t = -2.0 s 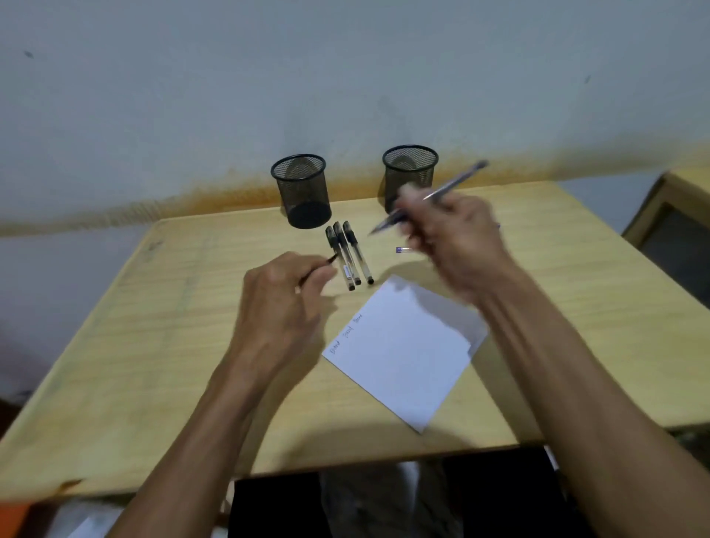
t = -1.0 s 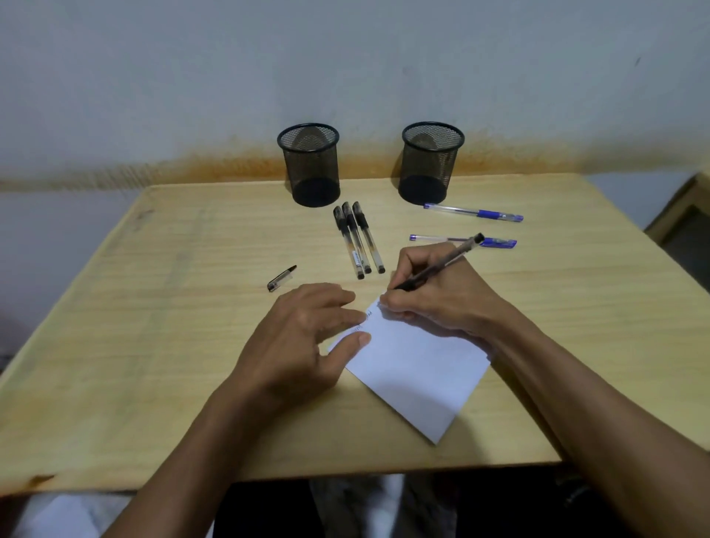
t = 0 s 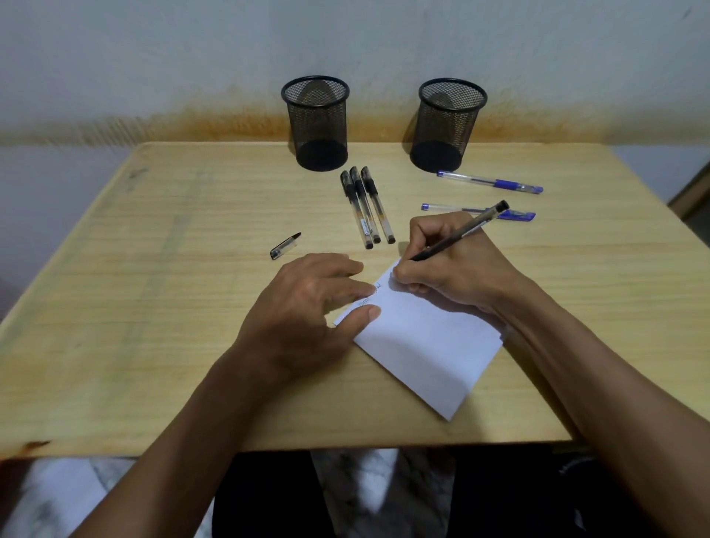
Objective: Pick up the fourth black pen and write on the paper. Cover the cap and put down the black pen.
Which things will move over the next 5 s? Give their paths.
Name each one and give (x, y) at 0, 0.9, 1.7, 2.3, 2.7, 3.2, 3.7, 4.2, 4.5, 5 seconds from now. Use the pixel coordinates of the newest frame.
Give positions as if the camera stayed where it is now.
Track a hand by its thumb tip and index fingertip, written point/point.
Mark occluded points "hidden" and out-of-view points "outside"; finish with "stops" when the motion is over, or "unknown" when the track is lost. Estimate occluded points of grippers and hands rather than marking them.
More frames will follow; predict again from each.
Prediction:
black pen: (450, 240) (451, 234) (450, 238) (529, 204) (516, 202) (577, 232) outside outside outside hidden
black pen cap: (285, 245) (285, 245) (294, 239) (408, 227) (426, 221) (518, 232) outside outside outside hidden
left hand: (372, 308)/(368, 290) (375, 307)/(374, 287) (291, 234)/(294, 248) (393, 227)/(408, 214) (417, 216)/(424, 209) (489, 228)/(500, 218) outside outside outside outside
right hand: (398, 273)/(409, 269) (402, 262)/(410, 261) (400, 256)/(404, 242) (468, 204)/(475, 207) (455, 207)/(467, 206) (590, 216)/(612, 167) outside outside outside outside

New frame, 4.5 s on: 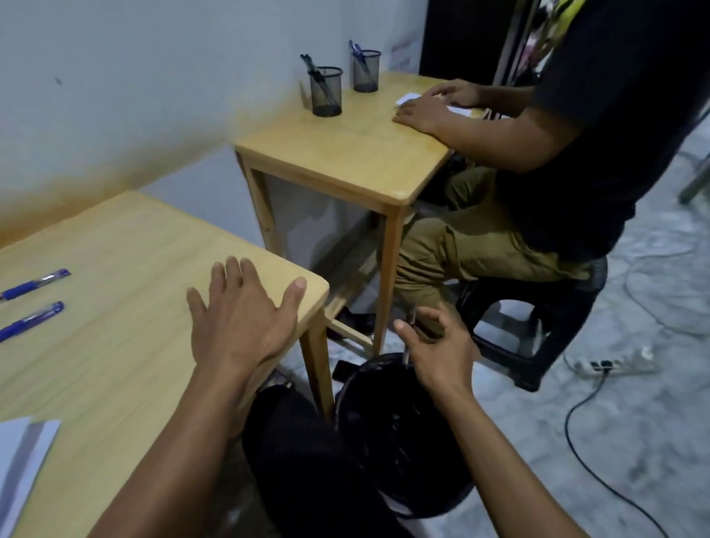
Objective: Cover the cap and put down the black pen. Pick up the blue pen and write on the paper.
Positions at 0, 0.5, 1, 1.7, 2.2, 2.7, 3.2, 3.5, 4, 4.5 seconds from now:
blue pen: (11, 331) (11, 331) (11, 331) (11, 331) outside outside outside outside outside outside
blue pen cap: (44, 314) (44, 314) (44, 314) hidden hidden outside outside outside outside outside
left hand: (296, 277)/(240, 257) (300, 277)/(247, 262) (245, 270)/(213, 245) outside outside outside outside outside outside outside
right hand: (396, 321)/(412, 312) (385, 327)/(435, 292) (284, 270)/(311, 220) outside outside outside outside outside outside outside

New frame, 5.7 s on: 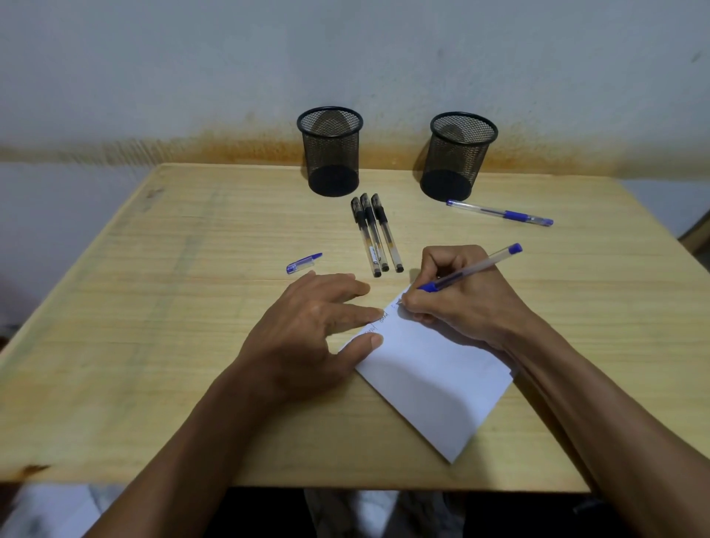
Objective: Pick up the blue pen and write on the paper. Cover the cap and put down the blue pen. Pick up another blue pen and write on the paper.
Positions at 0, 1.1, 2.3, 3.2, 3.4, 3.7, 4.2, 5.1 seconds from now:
blue pen: (466, 272) (470, 273) (501, 261) (577, 285) (627, 279) (621, 290) (587, 267) (467, 214)
blue pen cap: (304, 263) (304, 263) (304, 263) (387, 264) (424, 275) (426, 284) (440, 283) (421, 171)
left hand: (375, 334)/(380, 313) (376, 334)/(382, 311) (379, 335)/(382, 314) (366, 263)/(377, 273) (392, 281)/(409, 270) (393, 284)/(411, 278) (414, 277)/(428, 268) (377, 251)/(359, 206)
right hand: (407, 302)/(421, 299) (411, 301)/(427, 298) (431, 272)/(443, 276) (452, 276)/(466, 264) (467, 262)/(479, 258) (465, 269)/(479, 276) (445, 270)/(453, 266) (442, 219)/(447, 239)

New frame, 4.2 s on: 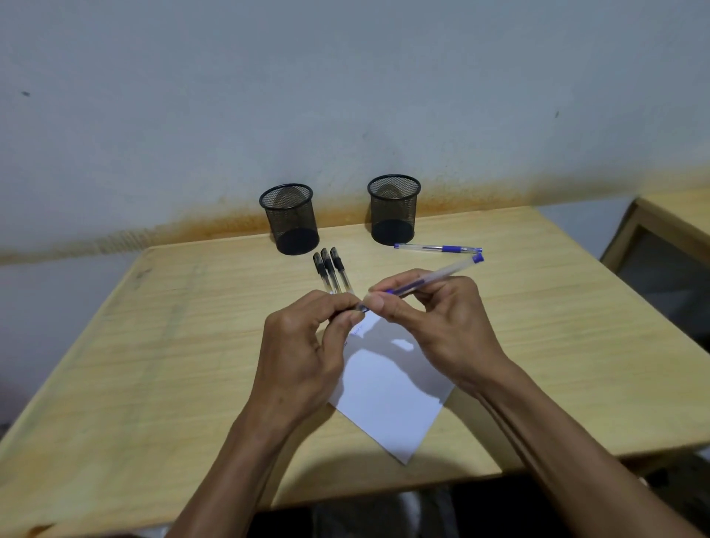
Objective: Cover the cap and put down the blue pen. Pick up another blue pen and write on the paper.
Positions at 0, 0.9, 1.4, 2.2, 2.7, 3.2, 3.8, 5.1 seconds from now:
blue pen: (422, 282) (371, 260) (378, 274) stops
blue pen cap: (359, 310) (344, 232) (364, 253) stops
blue pen: (438, 247) (438, 247) (438, 247) (427, 240) (389, 276) (465, 213) (427, 287) (420, 299)
blue pen cap: (472, 250) (472, 250) (472, 250) (400, 278) (336, 303) (265, 310) (287, 317) (290, 315)
left hand: (349, 309)/(360, 301) (325, 294)/(308, 261) (315, 320)/(293, 295) (317, 321)/(293, 297) (357, 304)/(357, 285) (270, 311)/(272, 330) (304, 314)/(291, 293) (361, 372)/(358, 352)
right hand: (367, 300)/(372, 296) (372, 262)/(380, 276) (377, 267)/(393, 267) (431, 240)/(434, 241) (364, 278)/(367, 282) (436, 209)/(438, 216) (387, 287)/(386, 294) (380, 326)/(391, 323)

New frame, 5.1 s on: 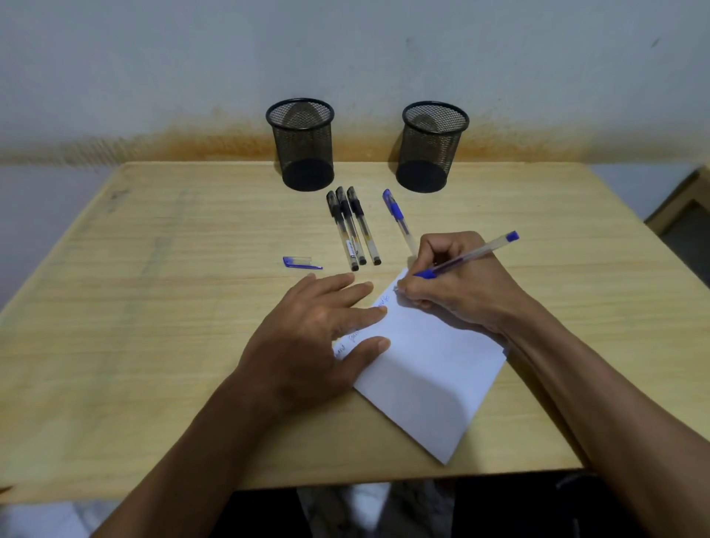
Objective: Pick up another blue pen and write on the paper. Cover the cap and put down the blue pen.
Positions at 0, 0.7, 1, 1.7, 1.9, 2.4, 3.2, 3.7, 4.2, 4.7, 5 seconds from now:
blue pen: (458, 261) (461, 257) (462, 256) (460, 256) (466, 256) (472, 254) (469, 253) (526, 260) (543, 246) (507, 241) (467, 250)
blue pen cap: (302, 263) (302, 263) (302, 263) (302, 263) (302, 263) (302, 263) (302, 263) (303, 267) (314, 262) (370, 274) (370, 278)
left hand: (382, 339)/(376, 313) (383, 339)/(379, 311) (382, 340)/(378, 312) (382, 340)/(380, 310) (386, 341)/(384, 312) (385, 341)/(383, 311) (386, 342)/(385, 308) (314, 268)/(308, 235) (318, 265)/(318, 254) (369, 279)/(366, 270) (381, 286)/(383, 271)
right hand: (404, 287)/(420, 286) (409, 288)/(423, 285) (408, 284)/(424, 281) (409, 279)/(426, 278) (411, 278)/(428, 278) (416, 277)/(433, 278) (417, 273)/(431, 276) (447, 264)/(458, 254) (479, 248)/(483, 229) (444, 247)/(439, 245) (412, 256)/(417, 256)

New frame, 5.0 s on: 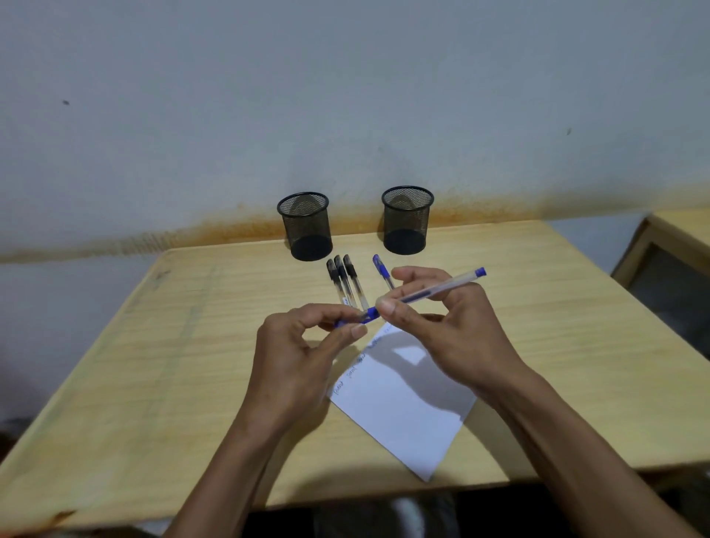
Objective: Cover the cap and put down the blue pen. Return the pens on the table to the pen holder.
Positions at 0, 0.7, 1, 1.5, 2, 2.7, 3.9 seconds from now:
blue pen: (390, 283) (390, 283) (390, 283) (390, 283) (389, 284) (420, 264) (406, 214)
blue pen cap: (378, 263) (378, 263) (378, 263) (378, 263) (377, 262) (387, 236) (412, 207)
blue pen: (417, 296) (412, 304) (412, 307) (409, 280) (402, 286) (423, 256) (409, 209)
blue pen cap: (351, 322) (360, 310) (366, 296) (394, 253) (388, 262) (393, 230) (416, 197)
bunch of three black pens: (347, 286) (347, 286) (347, 286) (347, 286) (349, 287) (338, 244) (294, 211)
left hand: (361, 328)/(361, 317) (366, 310)/(370, 307) (375, 296)/(375, 283) (348, 296)/(325, 266) (363, 267)/(326, 287) (345, 252)/(342, 252) (306, 173)/(292, 168)
right hand: (379, 303)/(381, 302) (407, 303)/(411, 292) (402, 307)/(407, 305) (414, 272)/(416, 280) (381, 282)/(409, 277) (423, 261)/(418, 260) (389, 184)/(409, 168)

